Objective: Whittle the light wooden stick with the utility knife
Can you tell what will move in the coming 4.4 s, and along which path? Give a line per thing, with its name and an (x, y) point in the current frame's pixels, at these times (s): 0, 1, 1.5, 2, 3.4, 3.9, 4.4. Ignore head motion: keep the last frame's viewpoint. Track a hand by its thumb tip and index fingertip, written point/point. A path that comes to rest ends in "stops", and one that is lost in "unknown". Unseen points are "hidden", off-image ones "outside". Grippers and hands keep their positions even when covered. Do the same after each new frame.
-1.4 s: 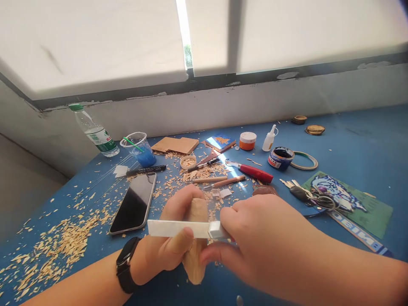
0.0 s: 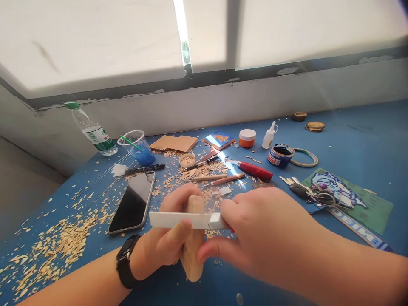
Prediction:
light wooden block: (194, 238) (193, 241) (189, 239) (187, 229) hidden hidden (171, 220)
utility knife with long silver blade: (212, 221) (210, 225) (206, 227) (202, 247) (189, 231) (186, 237) (185, 231)
left hand: (191, 218)/(202, 206) (191, 220)/(201, 204) (194, 233)/(203, 207) (211, 259)/(211, 195) unknown
right hand: (195, 250)/(238, 235) (199, 246)/(236, 235) (192, 253)/(225, 237) (203, 241)/(213, 242) (206, 212)/(204, 221) (199, 216)/(199, 223) (202, 211)/(199, 217)

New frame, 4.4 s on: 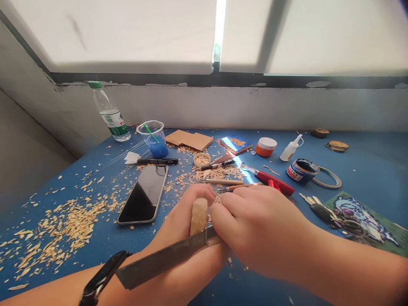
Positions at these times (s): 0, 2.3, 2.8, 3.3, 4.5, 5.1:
light wooden block: (198, 224) (195, 234) (203, 228) (197, 235) (197, 231) (209, 224)
utility knife with long silver blade: (209, 237) (211, 220) (212, 231) (212, 221) (215, 218) (216, 240)
left hand: (219, 244)/(228, 248) (221, 223)/(211, 205) (235, 237)/(226, 214) (225, 219)/(212, 211) (222, 221)/(206, 201) (239, 238)/(226, 233)
right hand: (229, 219)/(224, 224) (238, 219)/(233, 225) (235, 237)/(231, 234) (242, 220)/(235, 226) (247, 219)/(238, 228) (243, 237)/(243, 249)

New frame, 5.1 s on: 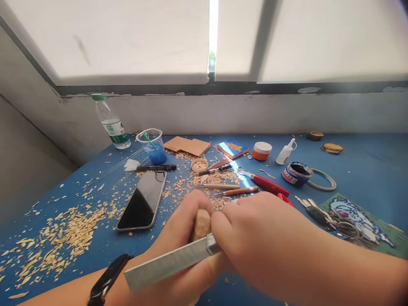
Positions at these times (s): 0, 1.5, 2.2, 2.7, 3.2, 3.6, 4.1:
light wooden block: (202, 228) (191, 236) (191, 233) (191, 232) (193, 234) (195, 236) (203, 227)
utility knife with long silver blade: (211, 244) (219, 212) (210, 223) (214, 214) (211, 234) (212, 223) (217, 236)
left hand: (229, 240)/(218, 236) (216, 221)/(198, 209) unknown
right hand: (237, 240)/(236, 252) (238, 227)/(236, 240) (239, 227)/(231, 235) (236, 223)/(235, 230) (233, 228)/(231, 234) (239, 226)/(234, 238) (221, 246)/(228, 230)

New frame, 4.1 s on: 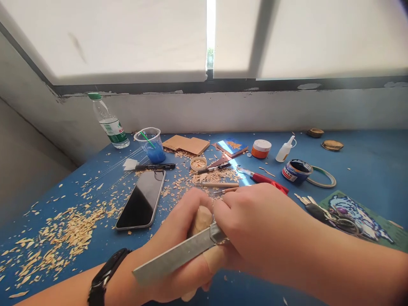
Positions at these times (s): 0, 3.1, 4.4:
light wooden block: (201, 226) hidden (194, 240)
utility knife with long silver blade: (215, 235) (208, 222) (210, 227)
right hand: (219, 244)/(226, 228) (230, 221)/(227, 227) (222, 233)/(224, 226)

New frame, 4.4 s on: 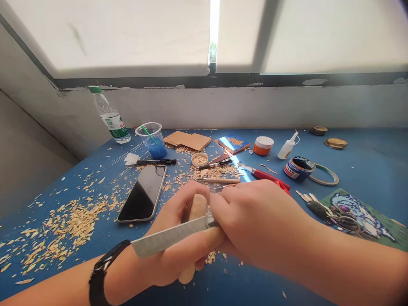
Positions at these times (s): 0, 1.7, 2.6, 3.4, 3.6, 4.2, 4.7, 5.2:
light wooden block: (195, 233) hidden (199, 210) (195, 213) (193, 211) (190, 215) (190, 216) (198, 219)
utility knife with long silver blade: (210, 221) (214, 210) (227, 187) (246, 201) (235, 213) (241, 224) (246, 242) (243, 247)
right hand: (223, 227)/(224, 220) (240, 214)/(236, 223) (223, 215)/(232, 203) (230, 216)/(213, 184) (234, 223)/(212, 188) (243, 227)/(214, 196) (239, 234)/(216, 208) (238, 239)/(217, 219)

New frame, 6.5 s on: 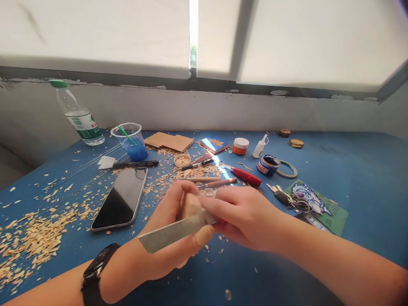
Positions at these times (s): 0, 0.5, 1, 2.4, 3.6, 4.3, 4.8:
light wooden block: (190, 215) (190, 210) (184, 205) (178, 212) (187, 208) (186, 213) (186, 210)
utility knife with long silver blade: (207, 218) (203, 216) (193, 211) (191, 199) (202, 204) (202, 203) (204, 207)
left hand: (215, 224)/(201, 197) (209, 229)/(203, 186) (202, 216)/(207, 206) (193, 204)/(197, 197) (205, 201)/(198, 192) (204, 205)/(196, 194) (201, 211)/(199, 188)
right hand: (210, 225)/(206, 215) (201, 223)/(214, 218) (210, 204)/(205, 207) (216, 200)/(209, 203) (218, 204)/(219, 206) (204, 213)/(217, 207) (201, 217)/(218, 208)

